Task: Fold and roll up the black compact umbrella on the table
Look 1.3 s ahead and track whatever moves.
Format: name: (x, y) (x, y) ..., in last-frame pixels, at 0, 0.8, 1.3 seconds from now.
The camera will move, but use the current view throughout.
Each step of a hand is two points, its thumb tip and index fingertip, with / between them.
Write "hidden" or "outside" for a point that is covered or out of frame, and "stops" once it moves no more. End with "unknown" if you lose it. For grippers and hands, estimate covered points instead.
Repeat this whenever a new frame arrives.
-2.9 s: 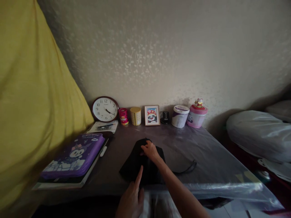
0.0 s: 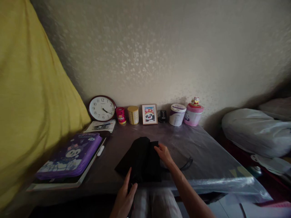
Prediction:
left hand: (134, 180)/(130, 169) (134, 183)/(127, 169) (134, 186)/(134, 171)
right hand: (155, 147)/(156, 150) (141, 144)/(142, 140) (139, 144)/(140, 140)

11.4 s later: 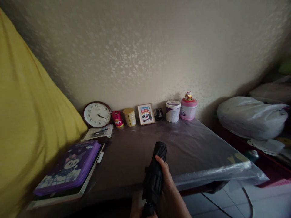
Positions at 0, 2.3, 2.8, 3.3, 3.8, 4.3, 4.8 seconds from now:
black compact umbrella: (155, 177) (152, 179) (151, 175) (144, 178) (138, 177) stops
right hand: (157, 155)/(153, 160) (153, 157)/(149, 163) (152, 160)/(144, 165) (155, 160)/(146, 167) (152, 175)/(150, 171) (150, 174)/(147, 180) (142, 179)/(140, 181)

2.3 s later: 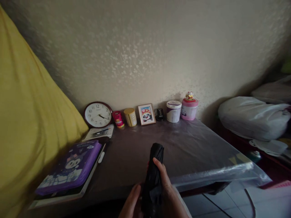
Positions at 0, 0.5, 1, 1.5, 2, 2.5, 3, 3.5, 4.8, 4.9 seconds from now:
black compact umbrella: (153, 180) (151, 175) (144, 179) (138, 178) (141, 179) (140, 179) (146, 180) (151, 179) (141, 174) (143, 175)
right hand: (154, 157)/(150, 163) (152, 160)/(145, 166) (155, 161)/(147, 167) (153, 176)/(150, 172) (150, 175)/(148, 181) (143, 180)/(140, 182) (148, 168)/(150, 160) (150, 158)/(153, 157) (155, 159)/(154, 157) (153, 159)/(153, 154)

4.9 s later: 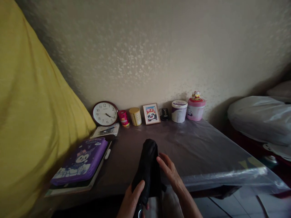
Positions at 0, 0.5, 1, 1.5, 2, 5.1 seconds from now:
black compact umbrella: (147, 173) (150, 174) (151, 175) (153, 171) (151, 169) (155, 165)
left hand: (143, 178)/(145, 183) (142, 178)/(151, 197) (139, 175)/(153, 195) (145, 193)/(142, 175) (136, 184)/(127, 171) (146, 185)/(140, 174)
right hand: (158, 157)/(157, 153) (158, 164)/(156, 159) (159, 162)/(157, 162) (160, 161)/(159, 158) (174, 159)/(175, 151) (184, 165)/(181, 162)

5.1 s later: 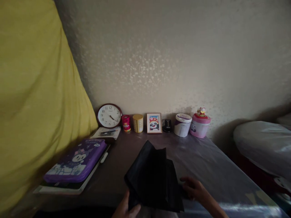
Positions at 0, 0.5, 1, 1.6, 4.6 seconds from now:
black compact umbrella: (151, 179) (155, 182) (153, 183) (156, 186) (158, 186)
left hand: (138, 202)/(134, 187) (142, 207)/(139, 182) unknown
right hand: (183, 185)/(180, 181) (169, 165)/(163, 160) (158, 164)/(150, 162) (146, 159)/(143, 160) (185, 182)/(177, 176)

